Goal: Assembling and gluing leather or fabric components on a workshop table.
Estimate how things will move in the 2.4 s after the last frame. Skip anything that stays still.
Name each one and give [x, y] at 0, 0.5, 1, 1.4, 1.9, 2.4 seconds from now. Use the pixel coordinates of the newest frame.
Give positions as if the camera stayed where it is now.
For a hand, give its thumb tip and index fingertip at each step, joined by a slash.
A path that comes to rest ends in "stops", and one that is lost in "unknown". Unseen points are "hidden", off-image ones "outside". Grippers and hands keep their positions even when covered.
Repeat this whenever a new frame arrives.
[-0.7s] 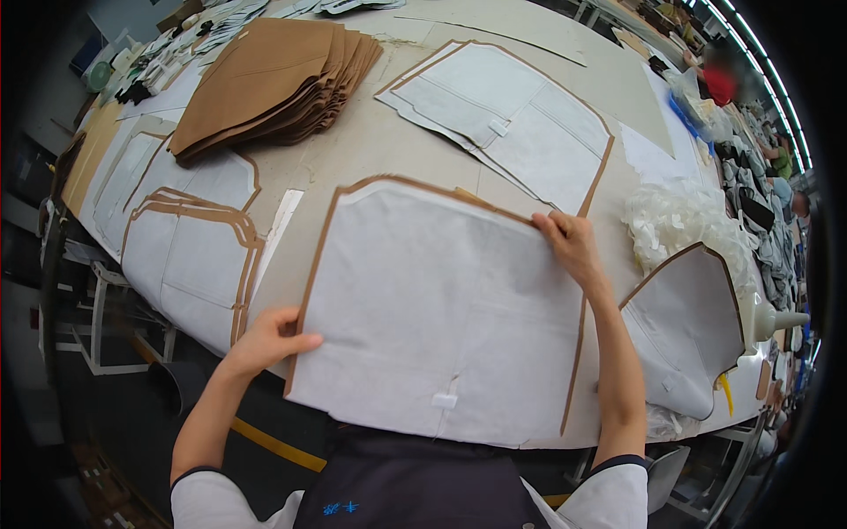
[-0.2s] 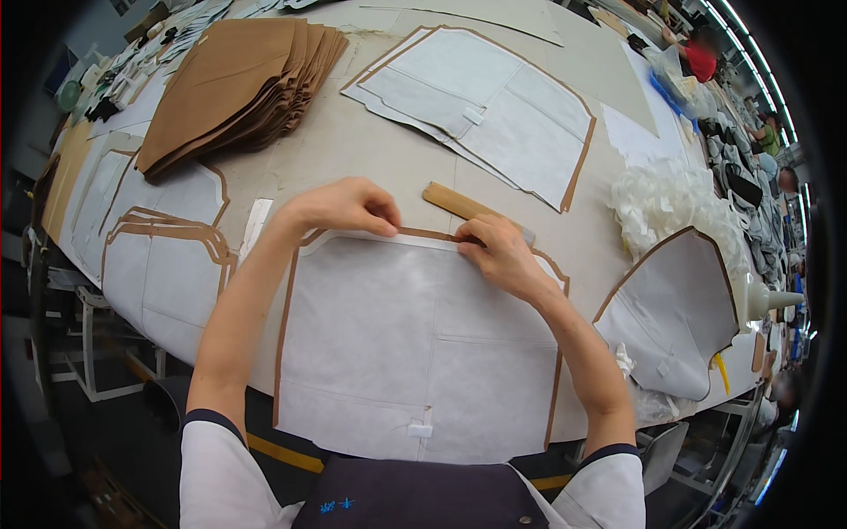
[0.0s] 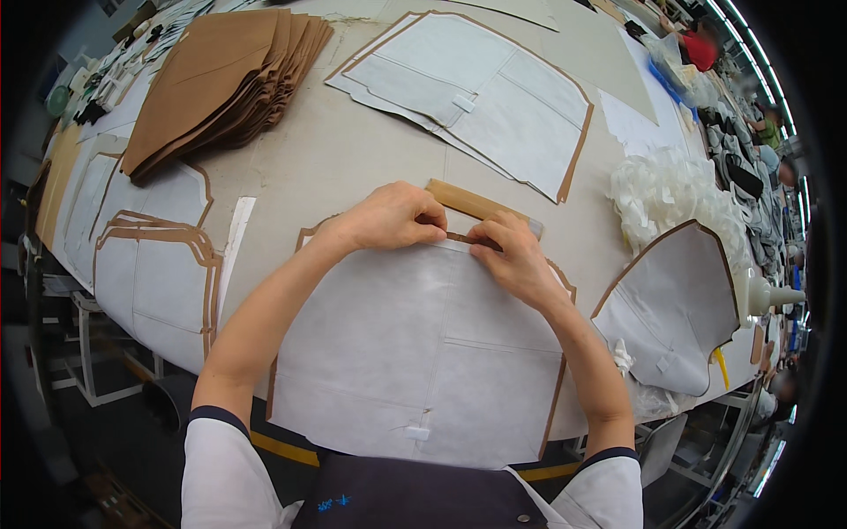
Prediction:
white fabric panel with brown edging: [430, 346] [434, 343] [437, 338] [439, 333] stops
left hand: [436, 239]/[435, 233] [438, 247]/[447, 242] [415, 257]/[442, 243] [415, 256]/[443, 243] [413, 257]/[444, 244] [436, 262]/[456, 240]
right hand: [475, 250]/[476, 242] [465, 249]/[463, 242] [476, 265]/[462, 249] [477, 267]/[461, 246] [471, 270]/[462, 252] [469, 265]/[462, 250]

